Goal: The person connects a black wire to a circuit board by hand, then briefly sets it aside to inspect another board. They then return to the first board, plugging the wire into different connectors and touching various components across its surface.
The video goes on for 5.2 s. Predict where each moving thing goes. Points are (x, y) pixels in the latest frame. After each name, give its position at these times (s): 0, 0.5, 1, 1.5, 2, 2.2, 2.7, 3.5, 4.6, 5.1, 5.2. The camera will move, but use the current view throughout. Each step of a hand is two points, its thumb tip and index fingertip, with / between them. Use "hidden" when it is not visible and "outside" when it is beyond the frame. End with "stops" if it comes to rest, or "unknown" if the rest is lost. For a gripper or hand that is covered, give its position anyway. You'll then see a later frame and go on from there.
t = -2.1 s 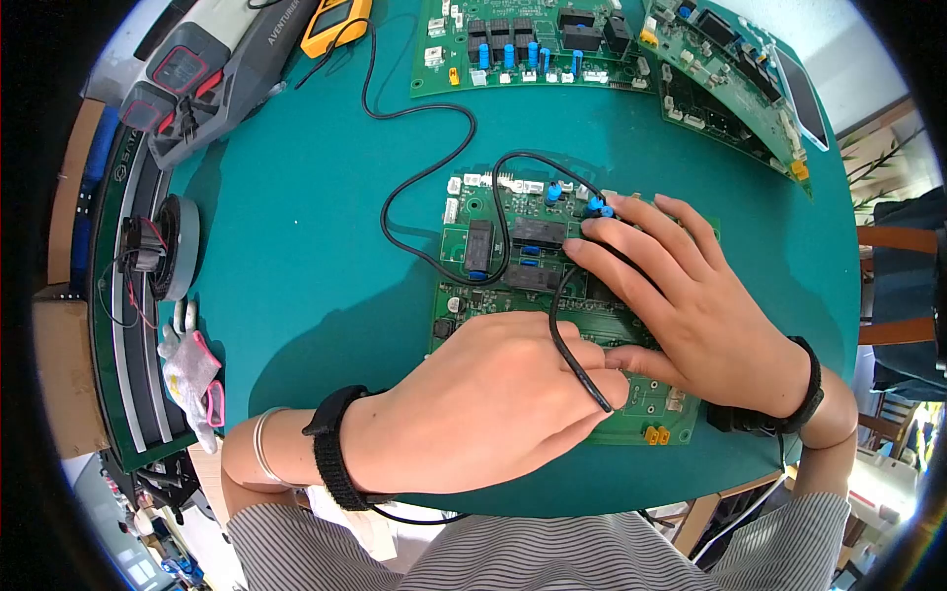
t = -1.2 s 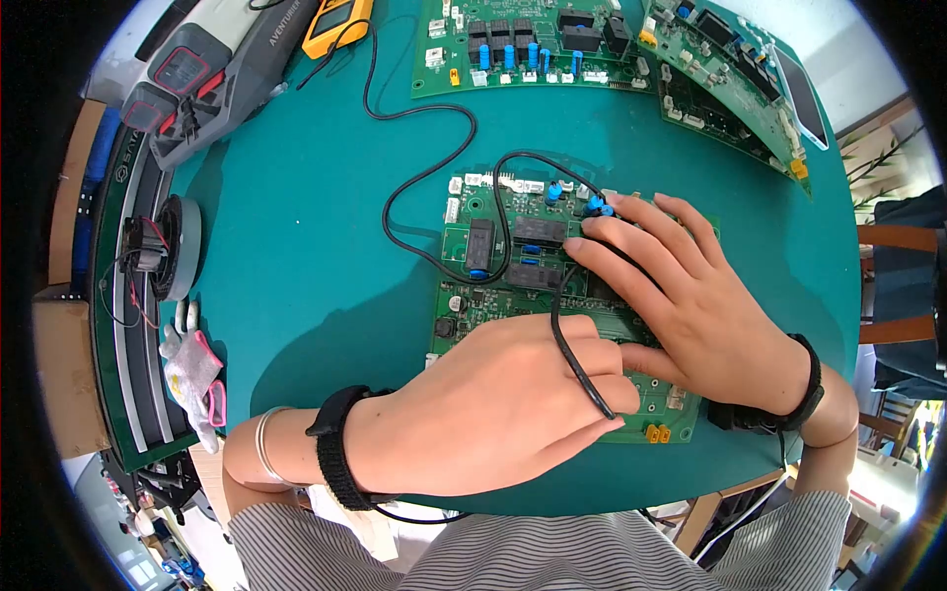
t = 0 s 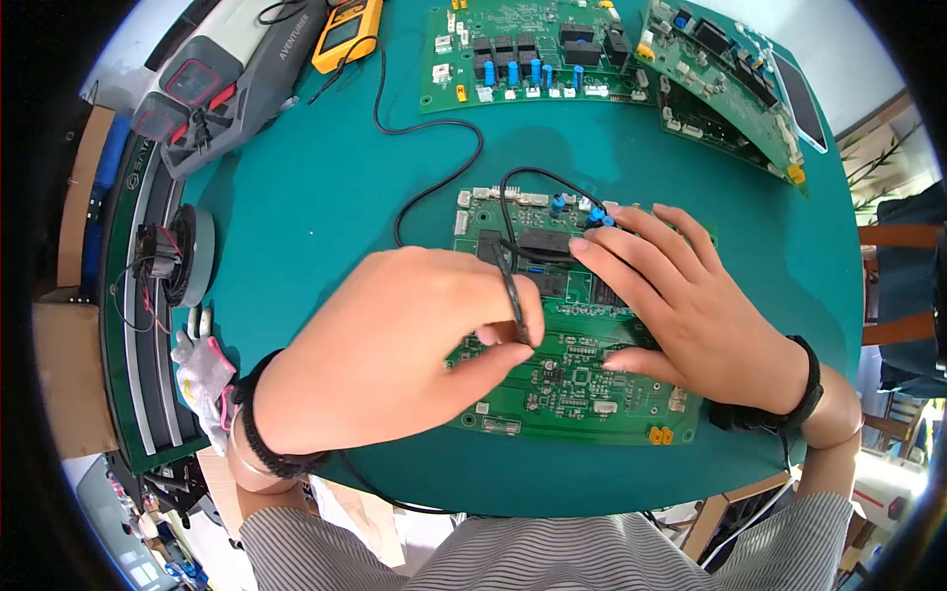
black test probe wire: (511, 236) (498, 208) (504, 217) (502, 219) (496, 204) (501, 210) (517, 200) (510, 251) (511, 258) stops
left hand: (503, 360)/(519, 338) (455, 318)/(466, 296) (468, 314)/(472, 294) (467, 312)/(472, 292) (423, 283)/(433, 265) (433, 290)/(439, 274) (458, 298)/(457, 279) (459, 363)/(464, 347) (484, 398)/(478, 384) (498, 407)/(472, 397) (494, 404)/(473, 394)

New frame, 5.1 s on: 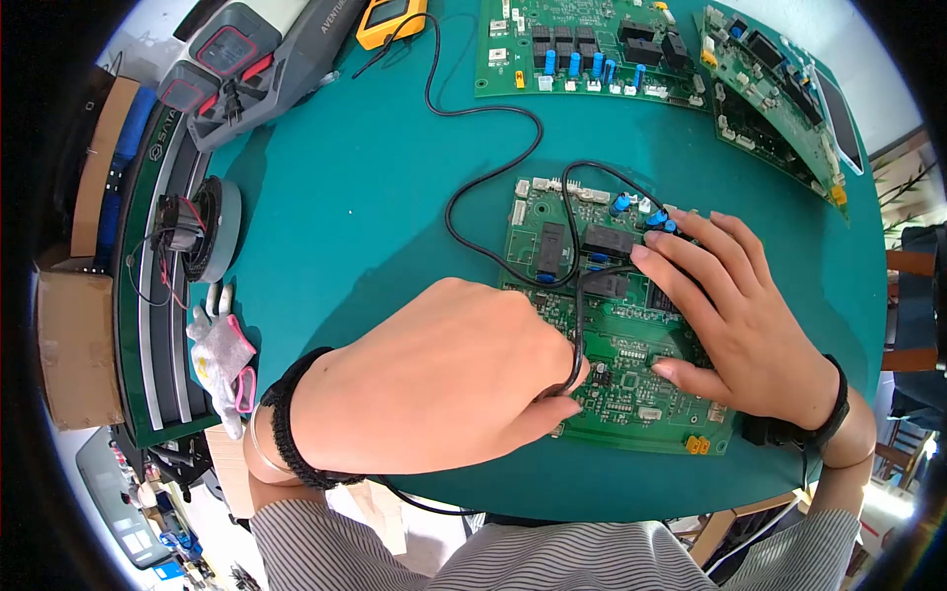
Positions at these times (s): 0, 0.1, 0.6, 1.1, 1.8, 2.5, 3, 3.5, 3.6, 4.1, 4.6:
green circuit board with relays: hidden hidden hidden (623, 316) (643, 294) (682, 265) (682, 258) (669, 257) stops
black test probe wire: (574, 256) (574, 255) (573, 256) (574, 239) (571, 177) (604, 164) (574, 194) (562, 215) (563, 213) (567, 232) (581, 240)
left hand: (546, 409)/(521, 397) (542, 405)/(522, 394) (531, 390)/(519, 381) (549, 358)/(544, 348) (564, 296)/(570, 279) (581, 262)/(574, 260) (548, 304)/(548, 298) (534, 321)/(514, 300) (536, 321)/(513, 297) (538, 322)/(538, 308) (542, 307)/(558, 290)

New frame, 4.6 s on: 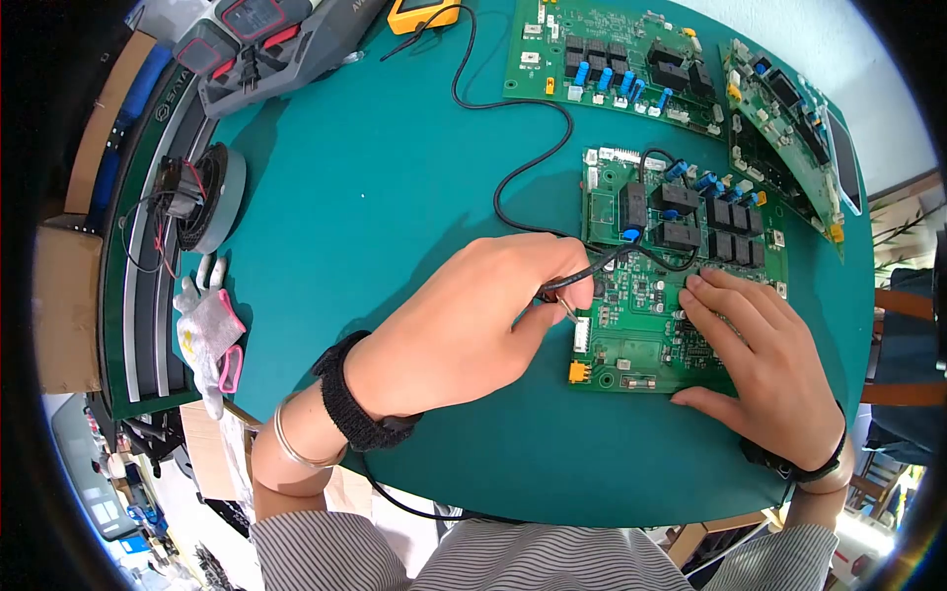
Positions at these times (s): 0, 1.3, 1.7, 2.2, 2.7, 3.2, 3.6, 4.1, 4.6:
left hand: (552, 312)/(571, 296) (563, 323)/(570, 308) (554, 315)/(562, 304) (550, 323)/(558, 312) (551, 321)/(558, 310) (550, 332)/(558, 319) unknown

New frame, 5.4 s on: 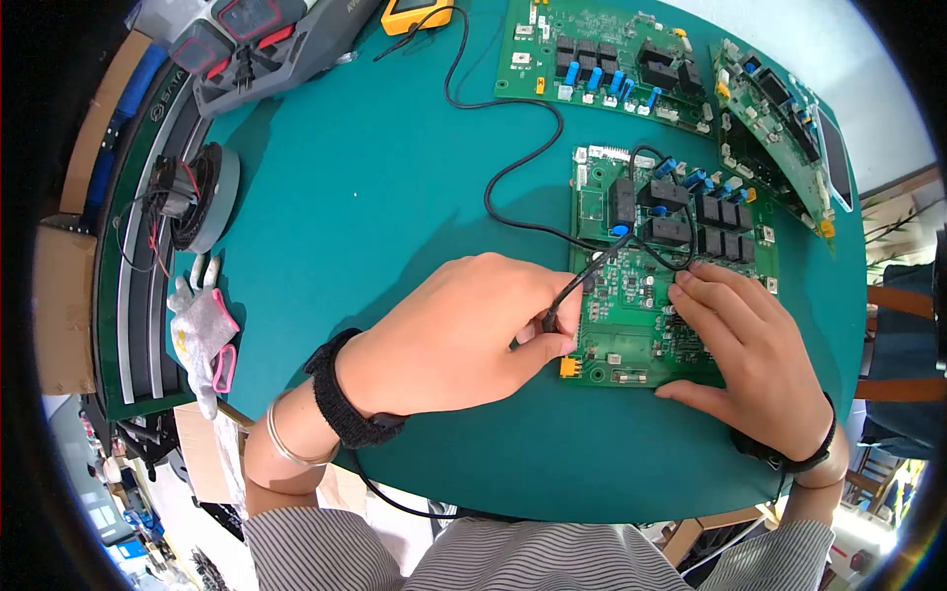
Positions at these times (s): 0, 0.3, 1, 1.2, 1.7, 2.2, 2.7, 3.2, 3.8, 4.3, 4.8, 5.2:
green circuit board with relays: (667, 270) (672, 269) (684, 271) (686, 271) (685, 273) (679, 285) (680, 309) (683, 312) (680, 311) (678, 310) (655, 313) (656, 313)
black test probe wire: (596, 251) (594, 233) (588, 168) (590, 166) (592, 170) (595, 178) (594, 189) (596, 190) (596, 206) (594, 211) (571, 188) (571, 187)
left hand: (557, 345)/(552, 332) (571, 321)/(562, 309) (570, 259)/(558, 259) (573, 261)/(558, 261) (570, 267)/(556, 266) (572, 269)/(551, 266) (572, 271)/(562, 269) (572, 270)/(561, 270) (563, 274)/(553, 262) (563, 266)/(547, 267) (536, 235)/(521, 237) (541, 239)/(534, 238)
right hand: (676, 389)/(681, 291) (680, 391)/(684, 297) (657, 489)/(603, 394) (663, 484)/(609, 382) (656, 487)/(607, 381) (659, 488)/(608, 388) (674, 508)/(621, 422) (696, 463)/(663, 375) (726, 338)/(743, 203) (733, 318)/(748, 196) (727, 303)/(733, 206) (725, 319)/(723, 224)

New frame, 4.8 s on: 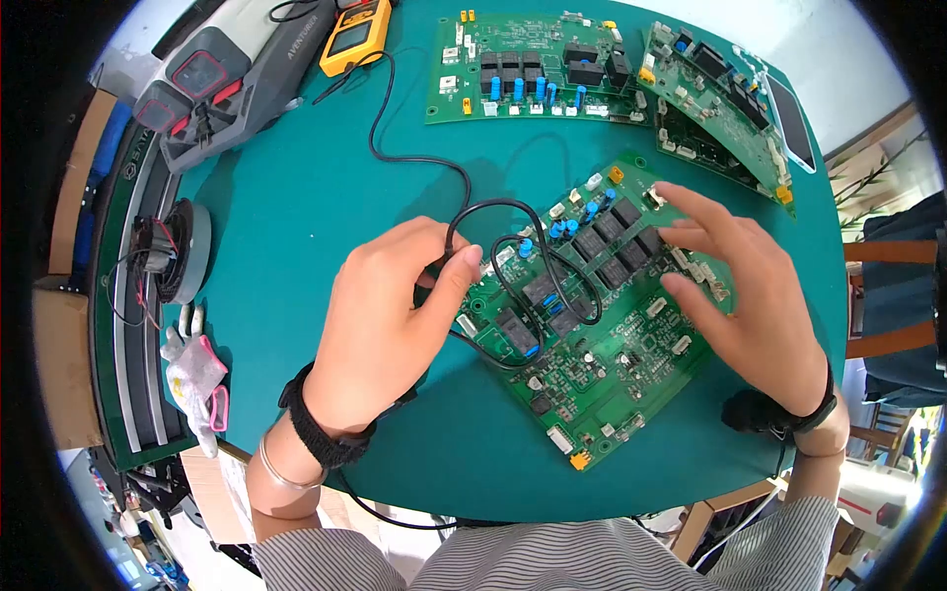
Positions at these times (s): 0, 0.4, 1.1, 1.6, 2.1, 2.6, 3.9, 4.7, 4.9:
green circuit board with relays: (598, 310) (598, 310) (599, 309) (595, 313) (584, 309) (588, 307) (588, 292) (579, 299) (593, 287)
black test probe wire: (496, 202) (496, 202) (493, 202) (490, 200) (488, 197) (493, 196) (509, 211) (502, 244) (508, 243)
left hand: (467, 253)/(456, 257) (472, 256)/(470, 255) (467, 239)/(443, 260) (461, 240)/(458, 266) (461, 240)/(446, 273) (462, 244)/(441, 275) (487, 264)/(463, 274) (485, 261)/(466, 271) (484, 260)/(474, 267)
right hand: (675, 289)/(661, 191) (674, 306)/(654, 211) (666, 357)/(649, 233) (649, 369)/(634, 251) (639, 387)/(605, 279) (638, 396)/(597, 309) (598, 436)/(530, 353) (625, 436)/(522, 404) (656, 416)/(548, 400)

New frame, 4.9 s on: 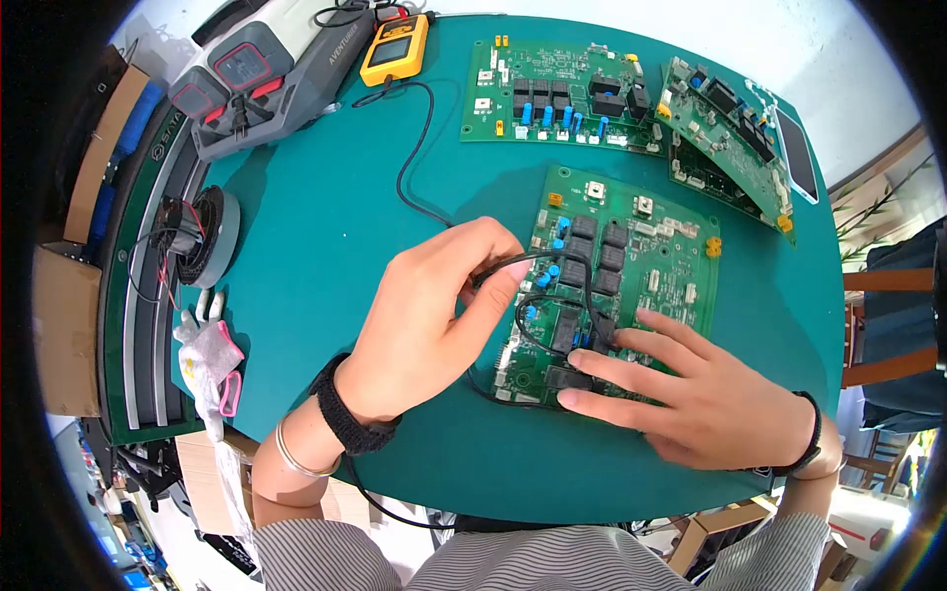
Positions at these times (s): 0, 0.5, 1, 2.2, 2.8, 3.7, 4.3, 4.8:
green circuit board with relays: (607, 300) (614, 287) (603, 271) (605, 275) (608, 276) (600, 275) stops
black test probe wire: (536, 254) (541, 234) (534, 197) (543, 279) (533, 264) (507, 226) stops
left hand: (514, 268)/(503, 274) (516, 265)/(515, 254) (521, 264)/(530, 264) (563, 390)/(586, 375) (548, 367)/(570, 351) (534, 357)/(542, 346) (525, 344)/(540, 338) (519, 338)/(539, 329)
right hand: (658, 423)/(563, 399) (670, 406)/(606, 315) (653, 392)/(593, 297) (662, 332)/(648, 286) (662, 318)/(652, 275) (634, 367)/(655, 273) (636, 363)/(650, 271) (639, 355)/(649, 271)

